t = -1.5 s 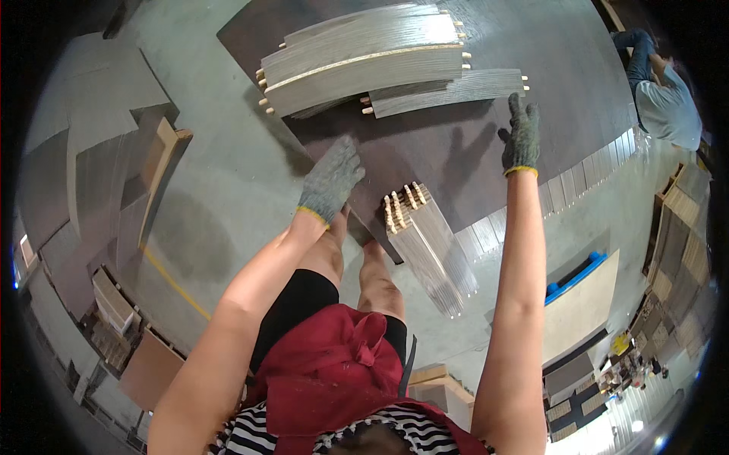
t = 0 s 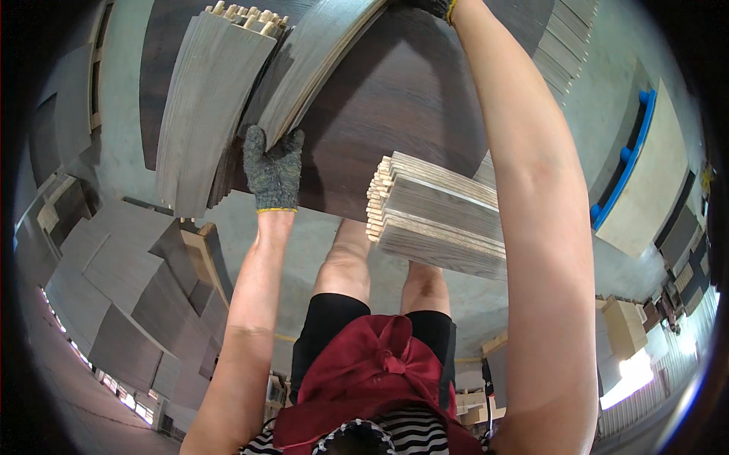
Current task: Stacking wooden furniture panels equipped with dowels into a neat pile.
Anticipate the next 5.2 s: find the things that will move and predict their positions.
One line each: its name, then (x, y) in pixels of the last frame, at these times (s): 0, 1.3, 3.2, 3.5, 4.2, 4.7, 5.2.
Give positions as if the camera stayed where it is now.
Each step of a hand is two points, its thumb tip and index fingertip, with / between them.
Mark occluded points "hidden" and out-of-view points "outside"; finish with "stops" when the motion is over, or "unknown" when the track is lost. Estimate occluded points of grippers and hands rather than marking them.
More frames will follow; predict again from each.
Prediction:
bundle of grey doweled panels: (313, 59) (350, 60) (497, 156) (506, 202) (462, 229) (459, 224) (454, 218)
left hand: (252, 133)/(263, 121) (307, 139)/(282, 88) (505, 174)/(463, 95) (439, 303)/(447, 286) (439, 250)/(426, 228) (426, 255)/(422, 231) (459, 234)/(429, 224)
right hand: outside outside (506, 123)/(483, 79) (530, 257)/(518, 180) (486, 254)/(474, 194) (474, 246)/(466, 189) (481, 254)/(495, 202)

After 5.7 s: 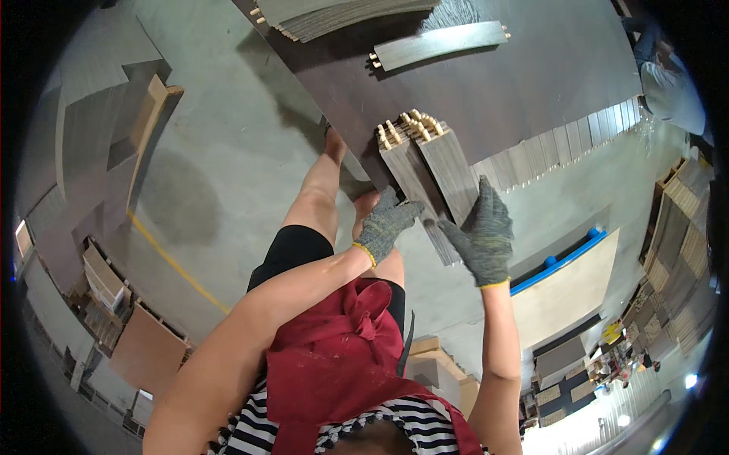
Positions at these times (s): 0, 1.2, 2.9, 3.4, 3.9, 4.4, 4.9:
bundle of grey doweled panels: (440, 44) (441, 57) (424, 206) (424, 211) (439, 216) stops
left hand: (410, 210)/(403, 198) (351, 201)/(359, 191) (424, 214)/(412, 210) (400, 228)/(402, 213) (399, 232)/(400, 214) (387, 114)/(394, 107) (392, 87)/(395, 100)
right hand: (450, 219)/(488, 182) (463, 90)/(466, 63) (438, 277)/(468, 260) (451, 271)/(469, 259) (452, 262)/(462, 247) (494, 254)/(471, 234) (494, 262)/(480, 232)

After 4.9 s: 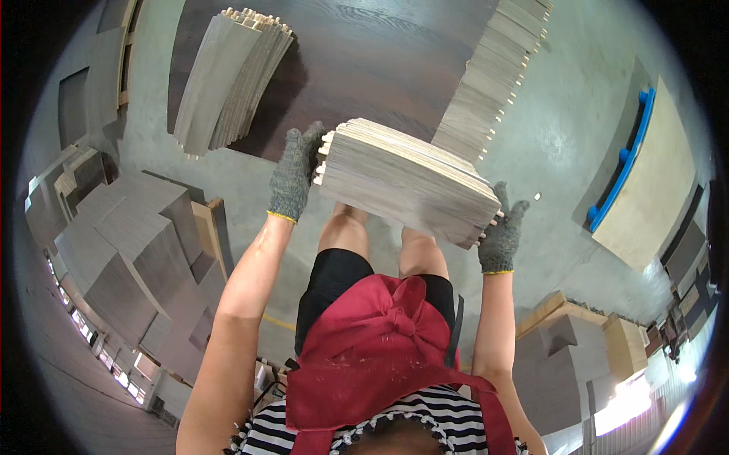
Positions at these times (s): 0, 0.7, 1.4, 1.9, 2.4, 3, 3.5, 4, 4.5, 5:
bundle of grey doweled panels: (219, 86) (219, 86) (219, 86) (219, 86) (215, 88) (209, 66) (203, 67) (195, 71) (164, 73) (285, 126)
left hand: (297, 131)/(323, 128) (330, 113)/(344, 114) (334, 105)/(355, 118) (260, 171)/(277, 167) (205, 127)/(184, 106) (210, 103)/(205, 77) (204, 100)/(200, 75) (192, 89)/(201, 79) (159, 110)/(166, 93) (240, 157)/(257, 113)
right hand: (524, 202)/(491, 180) (505, 170)/(471, 167) (500, 163)/(465, 159) (530, 143)/(532, 135) (262, 82)/(264, 66) (194, 95)/(230, 76) (203, 107)/(236, 88) (185, 97)/(206, 83) (154, 134)/(189, 90) (277, 214)/(292, 166)

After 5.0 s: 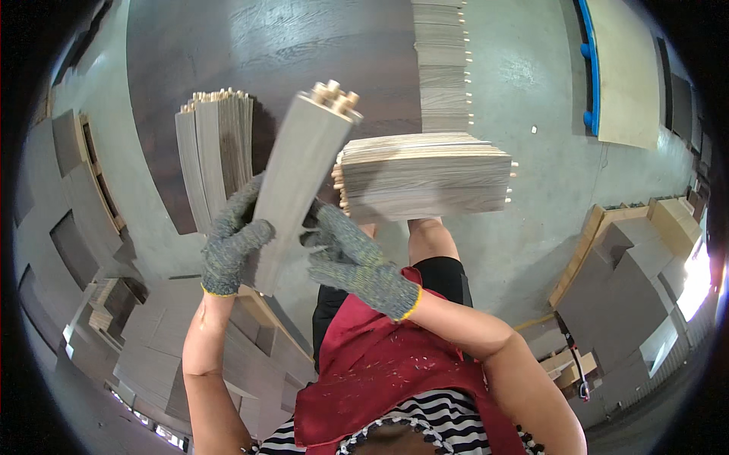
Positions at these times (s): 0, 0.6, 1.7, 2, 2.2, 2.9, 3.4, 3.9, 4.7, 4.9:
bundle of grey doweled panels: (296, 182) (453, 226) (455, 215) (444, 216) (428, 220) (431, 217) (436, 203) (427, 208) (422, 215) (422, 215)
left hand: (267, 227)/(260, 181) (425, 248)/(430, 196) (429, 237)/(439, 191) (377, 235)/(367, 193) (348, 231)/(300, 194) (401, 233)/(395, 221) (412, 201)/(393, 192) (368, 216)/(370, 202) (335, 223)/(332, 202) (347, 208)/(331, 184)
right hand: (324, 260)/(315, 213) (464, 257)/(459, 231) (470, 229)/(460, 221) (473, 225)/(459, 222) (477, 230)/(460, 228) (391, 150)/(383, 120) (392, 164)/(383, 136) (380, 185)/(353, 139) (457, 135)/(443, 95) (566, 137)/(554, 131)

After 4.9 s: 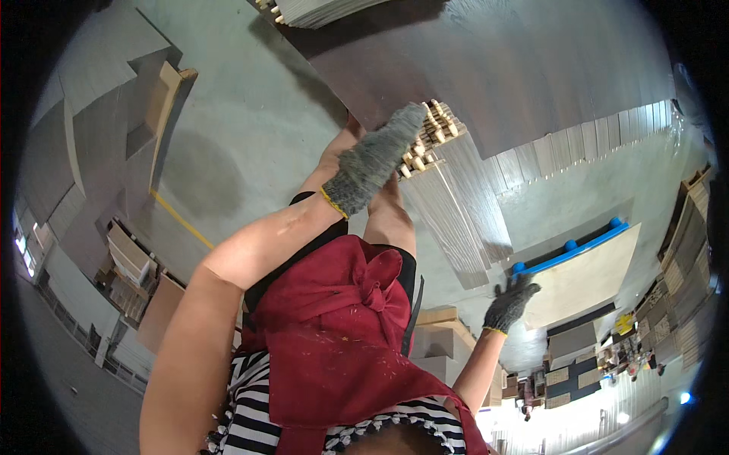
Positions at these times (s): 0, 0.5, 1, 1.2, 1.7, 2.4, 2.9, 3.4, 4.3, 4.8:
bundle of grey doweled panels: (447, 225) (443, 222) (443, 222) (436, 207) (438, 207) (438, 225) stops
left hand: (405, 147)/(417, 115) (408, 152)/(419, 117) (371, 159)/(388, 153) (395, 164)/(414, 156) (397, 171)/(425, 162) (408, 146)/(424, 114) (481, 242)/(505, 220) (468, 232)/(497, 221) (495, 139)/(514, 130) outside
right hand: (538, 283)/(529, 268) (512, 270)/(485, 247) (508, 262)/(523, 242) (430, 201)/(457, 163) (429, 197)/(448, 161) (454, 298)/(452, 286) (434, 260)/(441, 247) (428, 255)/(441, 242) (462, 292)/(463, 274) (494, 215)/(500, 179)

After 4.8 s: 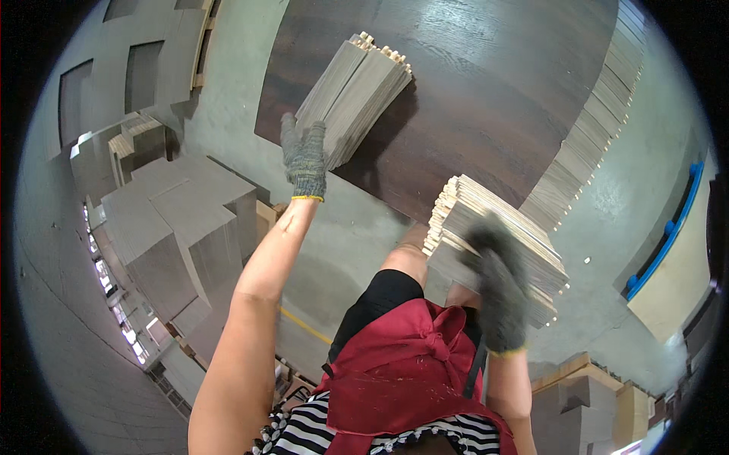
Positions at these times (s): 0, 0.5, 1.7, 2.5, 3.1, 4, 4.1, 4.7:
bundle of grey doweled panels: (355, 105) (362, 117) (353, 116) (522, 248) (515, 260) (505, 248) (505, 246) (506, 258)
left hand: (322, 129)/(287, 120) (336, 174)/(328, 159) (311, 173)/(316, 167) (462, 218)/(458, 176) (458, 227)/(459, 190) (483, 278)/(478, 261) (487, 278)/(485, 262) (485, 282)/(492, 265)
right hand: (493, 257)/(497, 223) (378, 63)/(399, 46) (379, 71)/(382, 52) (579, 293)/(597, 266) (559, 298)/(581, 277) (517, 268)/(531, 223) (517, 267)/(530, 223) (504, 263)/(517, 206)

